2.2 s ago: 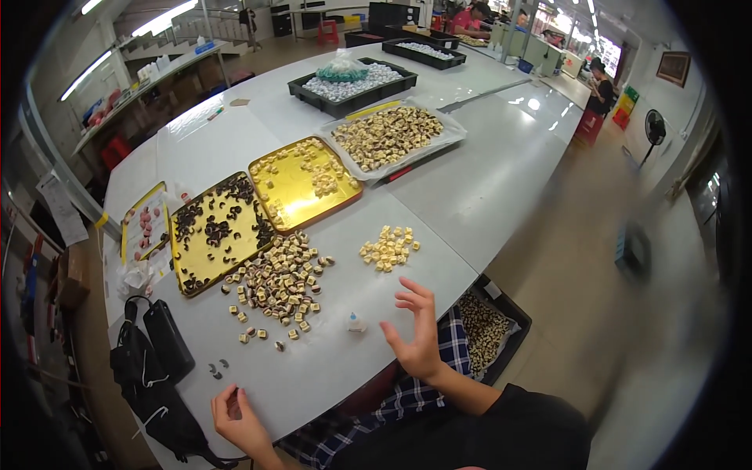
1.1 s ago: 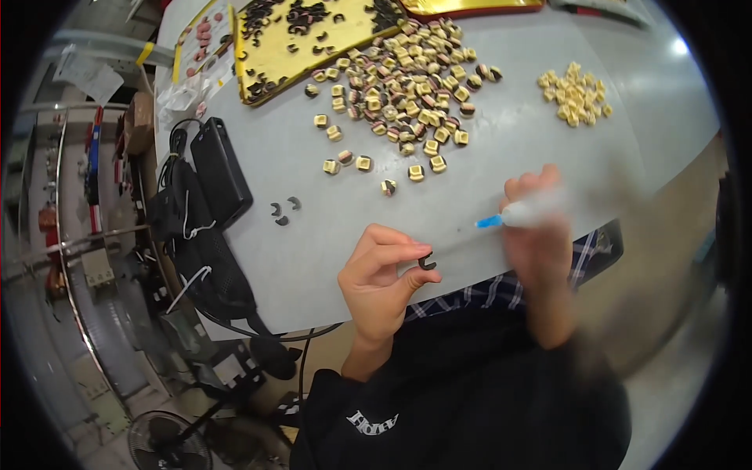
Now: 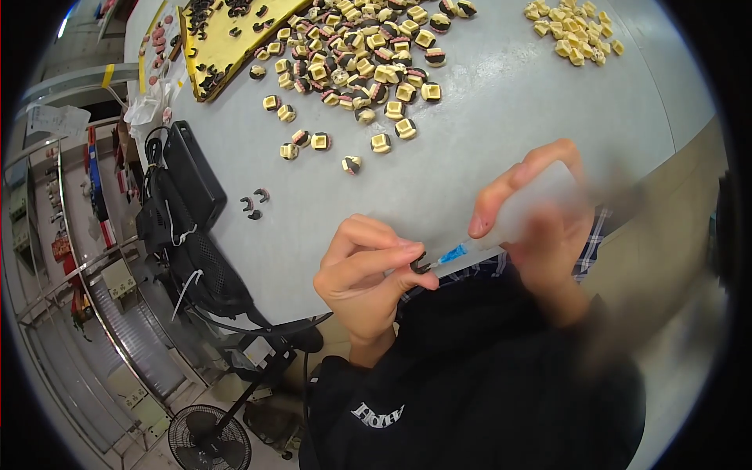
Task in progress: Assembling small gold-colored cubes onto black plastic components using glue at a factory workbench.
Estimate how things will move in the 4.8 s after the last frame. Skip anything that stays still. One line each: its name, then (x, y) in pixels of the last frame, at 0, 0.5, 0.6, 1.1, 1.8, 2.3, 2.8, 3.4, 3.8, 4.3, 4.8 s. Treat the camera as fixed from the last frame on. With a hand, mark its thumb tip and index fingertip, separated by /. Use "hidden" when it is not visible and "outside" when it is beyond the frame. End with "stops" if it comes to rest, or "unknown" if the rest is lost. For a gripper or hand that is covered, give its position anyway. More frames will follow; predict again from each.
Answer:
white glue bottle with blue nozzle: (526, 207) (530, 205) (530, 205) (533, 203) (529, 204) (558, 175) (520, 141) stops
black C-shaped plastic piece: hidden hidden hidden (421, 264) (423, 263) (393, 255) (397, 259) (410, 255) (392, 264) (396, 268) (407, 265)
small gold cube: hidden hidden hidden hidden hidden hidden hidden (630, 60) (520, 263) (424, 260) (432, 255)

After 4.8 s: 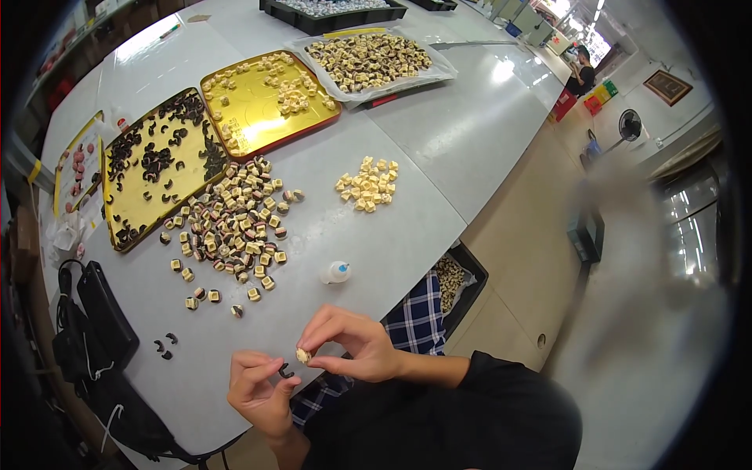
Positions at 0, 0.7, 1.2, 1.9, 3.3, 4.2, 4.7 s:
black C-shaped plastic piece: (290, 368) (298, 362) (296, 361) (274, 365) (315, 345) (411, 311) (398, 327)
small gold cube: (303, 355) (308, 356) (303, 358) (281, 367) (325, 342) (422, 309) (412, 322)
right hand: (315, 366)/(308, 349) (318, 366)/(310, 349) (313, 358)/(307, 351) (306, 351)/(296, 346) (317, 354)/(313, 337) (407, 322)/(410, 298) (405, 355)/(400, 311)

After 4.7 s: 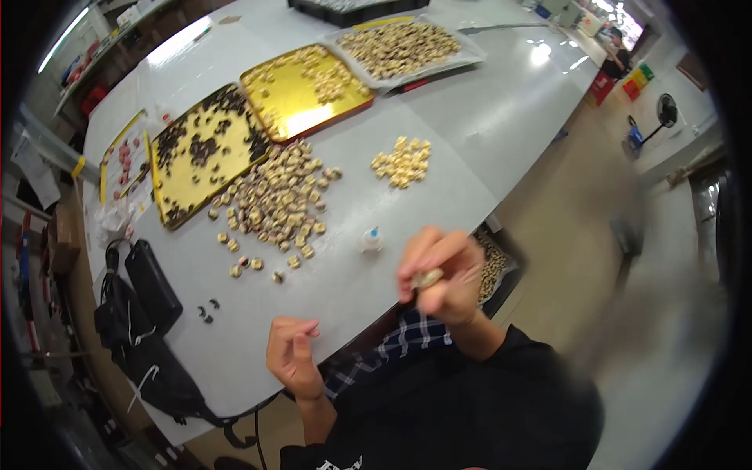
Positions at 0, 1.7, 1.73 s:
black C-shaped plastic piece: (202, 311) (316, 313) (319, 310)
left hand: (301, 333)/(310, 326) (307, 320)/(295, 309) (311, 319)/(299, 307)
right hand: (423, 309)/(421, 268) (371, 253)/(377, 214) (370, 253)/(374, 218)

